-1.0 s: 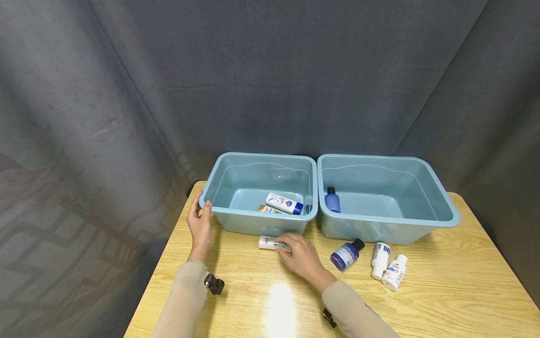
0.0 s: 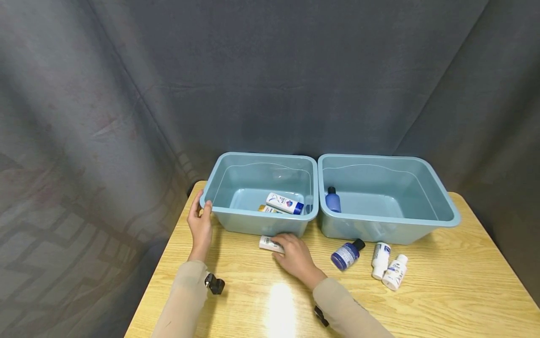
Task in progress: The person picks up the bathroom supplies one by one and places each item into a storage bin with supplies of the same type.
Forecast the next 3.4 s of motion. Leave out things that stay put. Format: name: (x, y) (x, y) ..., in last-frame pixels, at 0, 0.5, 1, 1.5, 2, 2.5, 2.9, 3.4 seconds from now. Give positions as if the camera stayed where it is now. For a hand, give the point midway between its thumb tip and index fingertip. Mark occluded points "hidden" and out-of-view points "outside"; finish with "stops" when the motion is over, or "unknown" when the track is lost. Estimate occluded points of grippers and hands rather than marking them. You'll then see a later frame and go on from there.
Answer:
small white bottle with dark print: (273, 245) (273, 247) (272, 246) (273, 248) (271, 248) (264, 247) (260, 245) (253, 242)
right hand: (274, 249) (273, 251) (274, 249) (274, 250) (272, 250) (264, 250) (260, 248) (255, 245)

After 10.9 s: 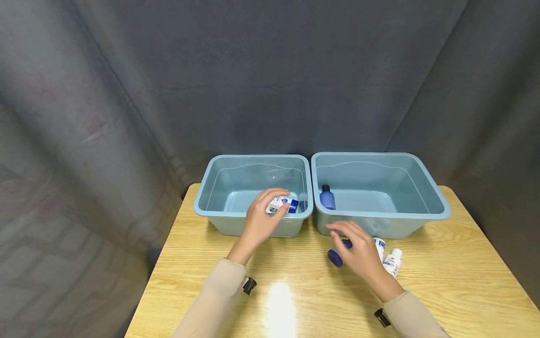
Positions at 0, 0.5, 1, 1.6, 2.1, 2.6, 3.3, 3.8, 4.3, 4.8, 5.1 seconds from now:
left hand: (292, 200) (310, 202) (315, 199) (324, 199) (327, 200) stops
right hand: (333, 232) (344, 240) (350, 247) (352, 252) (352, 251) (348, 251) (342, 255) (342, 257) (343, 256) (348, 253) (348, 252)

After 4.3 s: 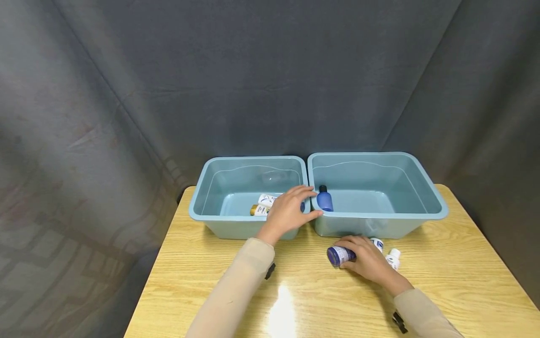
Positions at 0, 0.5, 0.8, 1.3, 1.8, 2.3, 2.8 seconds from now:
dark blue bottle with white label and black cap: (343, 254) (345, 251) (346, 250) (350, 248) (356, 243) (361, 231) (364, 216)
right hand: (342, 258) (346, 255) (347, 254) (347, 253) (356, 245) (361, 232) (364, 219)

